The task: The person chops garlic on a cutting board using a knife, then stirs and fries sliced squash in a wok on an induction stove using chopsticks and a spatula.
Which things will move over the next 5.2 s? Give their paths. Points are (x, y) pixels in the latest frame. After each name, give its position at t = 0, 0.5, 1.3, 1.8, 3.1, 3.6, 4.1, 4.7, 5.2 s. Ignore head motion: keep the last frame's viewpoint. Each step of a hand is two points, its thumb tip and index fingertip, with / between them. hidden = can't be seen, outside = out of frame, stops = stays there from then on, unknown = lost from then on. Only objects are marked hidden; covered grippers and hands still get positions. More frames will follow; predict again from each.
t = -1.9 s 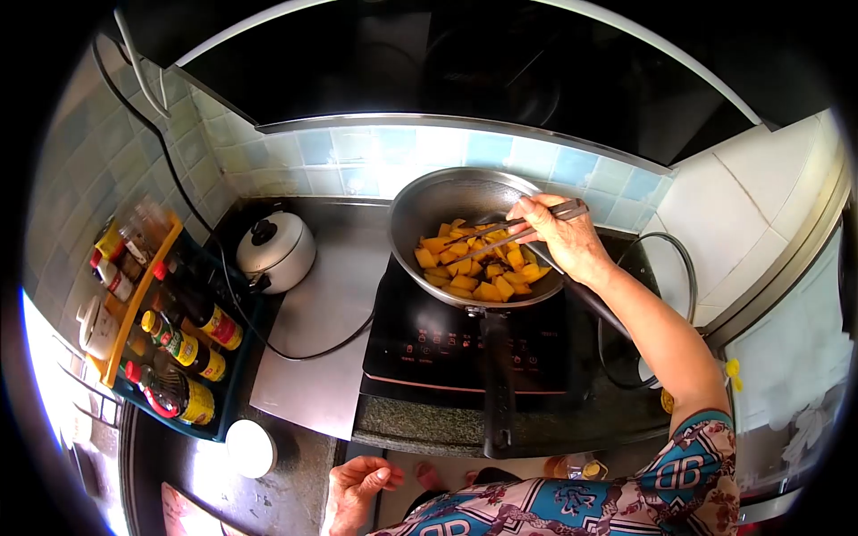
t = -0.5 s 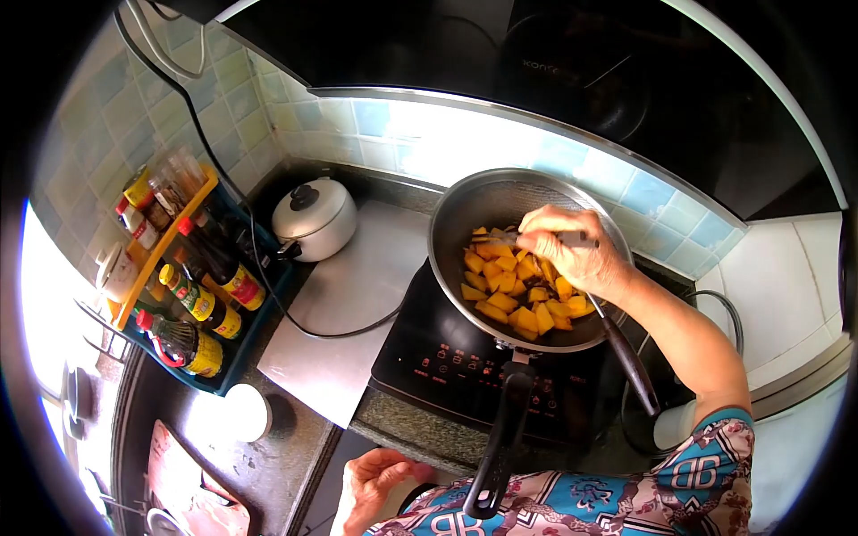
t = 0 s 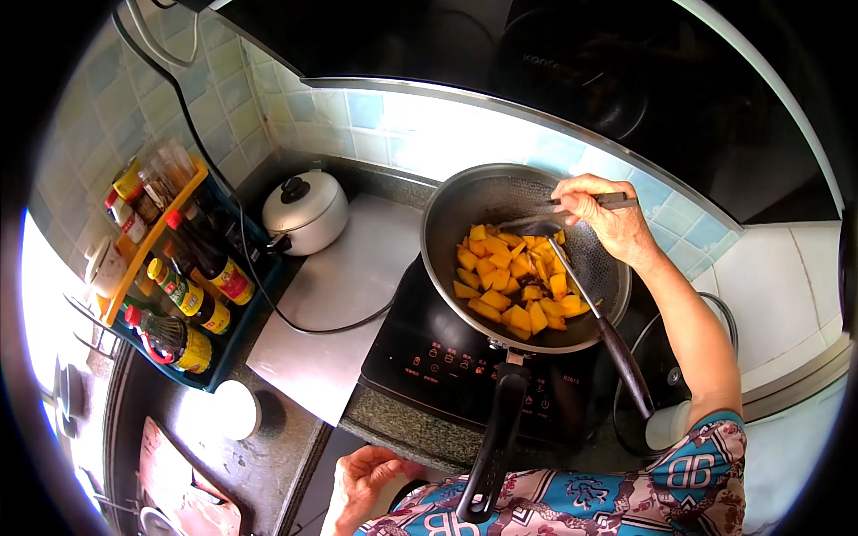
pair of dark chopsticks: (566, 212) (533, 224) (540, 228) (591, 236) outside (706, 534) (649, 370) (647, 360) (649, 347)
single yellow squash slice: hidden (468, 235) (464, 252) (492, 254) hidden hidden (555, 359) (552, 342) (567, 314)
left hand: (400, 461)/(400, 462) (401, 461)/(398, 459) (404, 461)/(404, 462) (398, 460)/(399, 462) (434, 482)/(445, 480) (434, 482)/(446, 480) (433, 479)/(445, 481) (431, 473)/(441, 475) (431, 467)/(442, 470)
right hand: (565, 196)/(557, 196) (535, 229)/(531, 218) (549, 208)/(543, 210) (641, 200)/(630, 193) unknown

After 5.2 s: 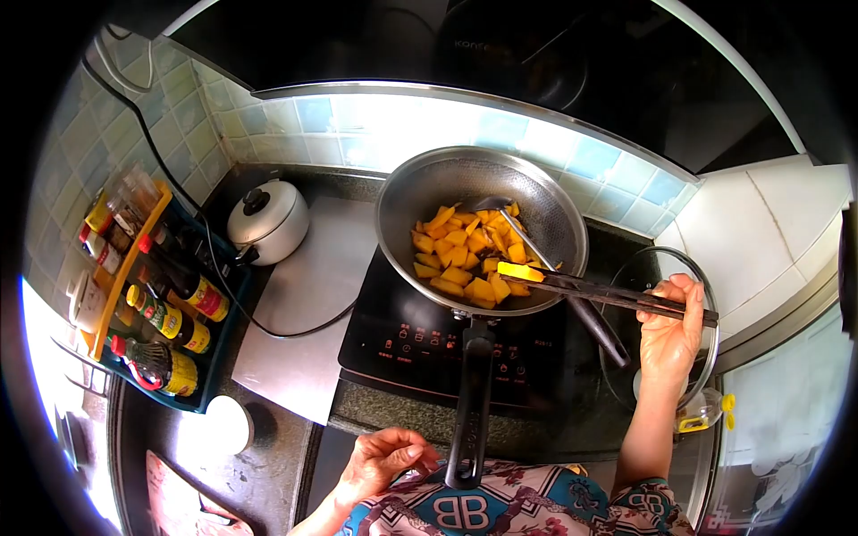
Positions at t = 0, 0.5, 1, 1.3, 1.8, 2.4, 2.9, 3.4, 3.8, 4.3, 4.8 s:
pair of dark chopsticks: (611, 296) (612, 289) (613, 284) (612, 284) (622, 325) (693, 457) (693, 456) (693, 453) (706, 453) (712, 452) (690, 451)
single yellow squash slice: (520, 272) (523, 263) (522, 253) (521, 255) (524, 319) (552, 528) (560, 527) (568, 525) hidden hidden hidden
right hand: (704, 288)/(677, 275) (702, 290)/(678, 276) (697, 283)/(675, 270) (695, 283)/(673, 269) (732, 306)/(703, 287) (774, 377)/(752, 356) (768, 374)/(748, 353) (769, 373)/(746, 355) (776, 378)/(752, 361) (776, 372)/(754, 356) (767, 361)/(741, 352)

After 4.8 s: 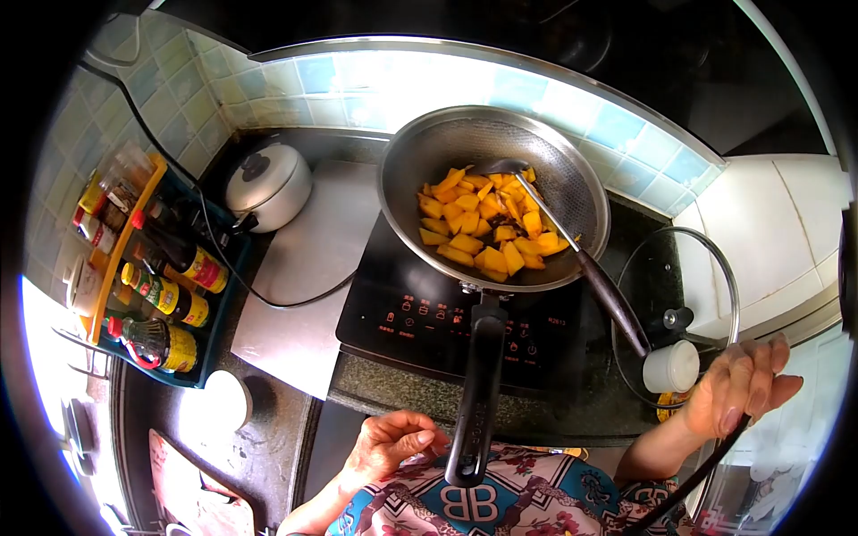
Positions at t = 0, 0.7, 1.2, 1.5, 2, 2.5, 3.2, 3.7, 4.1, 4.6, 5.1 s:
pair of dark chopsticks: (708, 464) (636, 295) (676, 431) (701, 453) (724, 460) (507, 391) (416, 351) (473, 338) (452, 335) (450, 332) (444, 329)
metal spatula with dark handle: (563, 233) (563, 233) (563, 233) (563, 233) (563, 233) (563, 233) (593, 218) (669, 295) (583, 246) (655, 292) (604, 223)
single yellow squash slice: hidden (531, 277) (562, 507) hidden hidden hidden hidden hidden hidden hidden hidden
pile of yellow squash slices: (487, 222) (487, 222) (487, 222) (487, 222) (487, 222) (487, 222) (487, 222) (487, 222) (487, 206) (492, 206) (469, 192)
left hand: (427, 431)/(438, 432) (427, 431)/(438, 432) (427, 429)/(439, 433) (426, 427)/(440, 433) (412, 424)/(428, 423) (415, 483)/(473, 403) (440, 411)/(454, 380) (515, 440)/(505, 374) (500, 440)/(487, 404) (500, 440)/(490, 400) (491, 443)/(492, 373)
right hand: (796, 375)/(773, 362) (738, 287)/(709, 271) (778, 339)/(746, 327) (790, 354)/(764, 339) (792, 352)/(767, 350) outside/(607, 487) (660, 300)/(647, 251) (778, 369)/(762, 325) (670, 327)/(651, 277) (767, 375)/(743, 346) (691, 303)/(674, 261)

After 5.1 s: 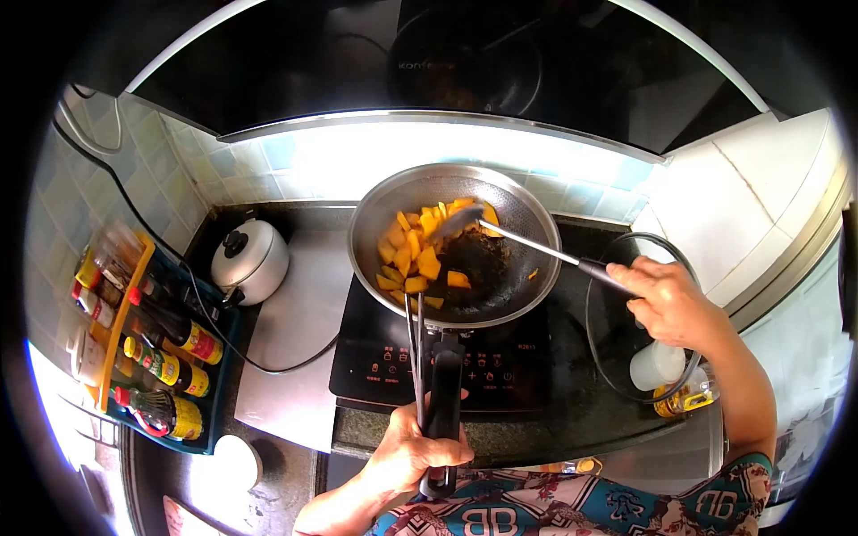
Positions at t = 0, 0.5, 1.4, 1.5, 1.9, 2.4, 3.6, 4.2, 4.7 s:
pair of dark chopsticks: (417, 367) (413, 366) (412, 367) (409, 368) (353, 395) (309, 416) (267, 457) (262, 457) (259, 459)
metal spatula with dark handle: (547, 251) (516, 245) (531, 254) stops
left hand: (472, 455)/(467, 398) (475, 456)/(465, 397) (473, 452)/(460, 389) (475, 449)/(459, 388) (417, 423)/(410, 391) (357, 431)/(364, 411) (288, 459)/(314, 460) (281, 460)/(307, 461) (273, 460)/(305, 461)
right hand: (638, 301)/(611, 269) (594, 287)/(566, 253) (554, 388)/(561, 369) (543, 407)/(550, 385) (522, 429)/(539, 403) (509, 429)/(526, 399) (432, 436)/(432, 391) (424, 428)/(429, 389) (445, 428)/(451, 402)

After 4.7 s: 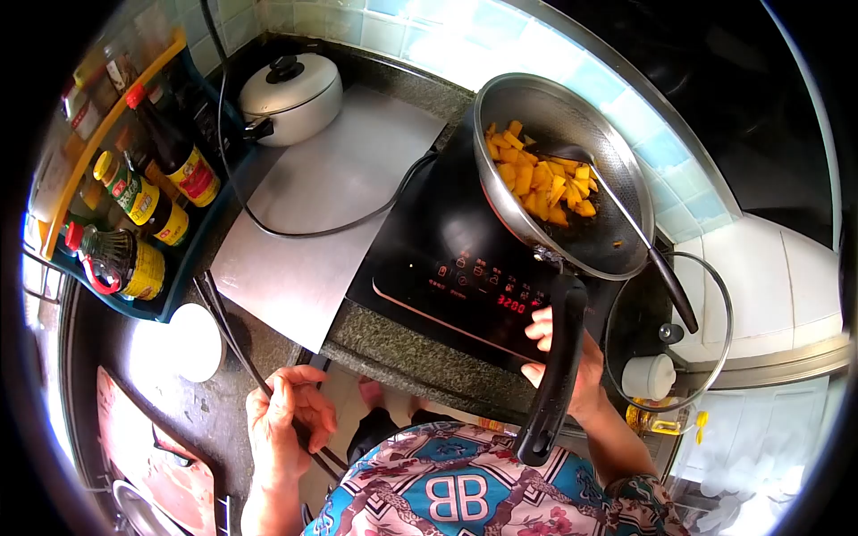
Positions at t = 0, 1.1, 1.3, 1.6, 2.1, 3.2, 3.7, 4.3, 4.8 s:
pair of dark chopsticks: (251, 367) (542, 307) (530, 296) (514, 294) (527, 295) (532, 297) stops
metal spatula with dark handle: (635, 228) (674, 209) (682, 247) (656, 197) (669, 184) (652, 210) (663, 218) (663, 241) (675, 271)
pile of yellow squash slices: (539, 176) (539, 176) (555, 175) (550, 181) (551, 179) (553, 195) (557, 202) (553, 197) (553, 204)
left hand: (276, 375)/(317, 379) (570, 418)/(556, 355) (572, 417)/(559, 360) (558, 428)/(536, 340) (562, 417)/(556, 361) (568, 413)/(561, 363) (570, 411)/(563, 363) (570, 414)/(565, 364) (578, 413)/(568, 359)
right hand: (517, 374)/(541, 347) (727, 281)/(724, 255) (753, 285)/(754, 269) (741, 209)/(740, 214) (727, 230)/(721, 220) (704, 258)/(697, 238) (708, 265)/(701, 258) (691, 283)/(678, 283) (713, 328)/(698, 324)

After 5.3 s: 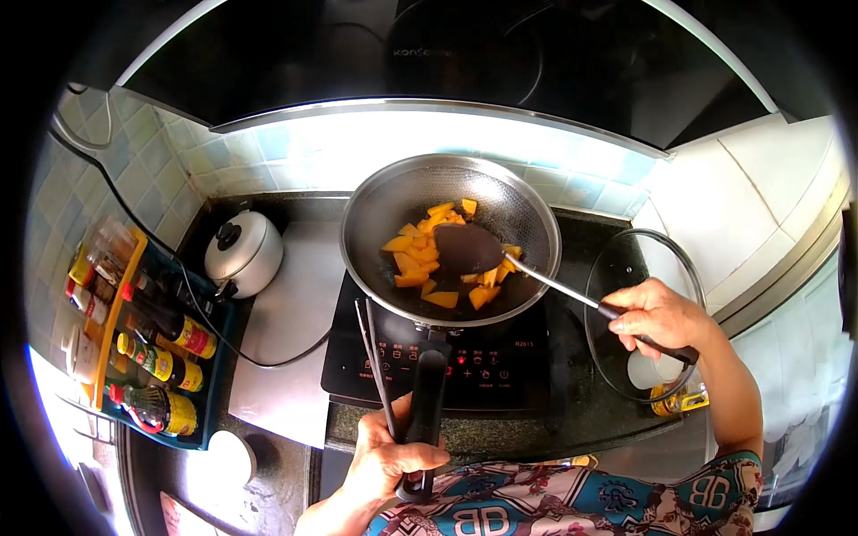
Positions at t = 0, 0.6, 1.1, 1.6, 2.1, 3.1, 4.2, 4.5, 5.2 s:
metal spatula with dark handle: (563, 288) (591, 277) (568, 289) (553, 222) (556, 268) (491, 226) (558, 215) (559, 241) (596, 244)
right hand: (617, 325)/(610, 333) (653, 312)/(645, 321) (629, 326)/(624, 333) (587, 248)/(585, 257) (625, 297)/(605, 296) (562, 247)/(542, 235) (635, 246)/(615, 223) (631, 269)/(610, 246) (671, 280)/(656, 252)

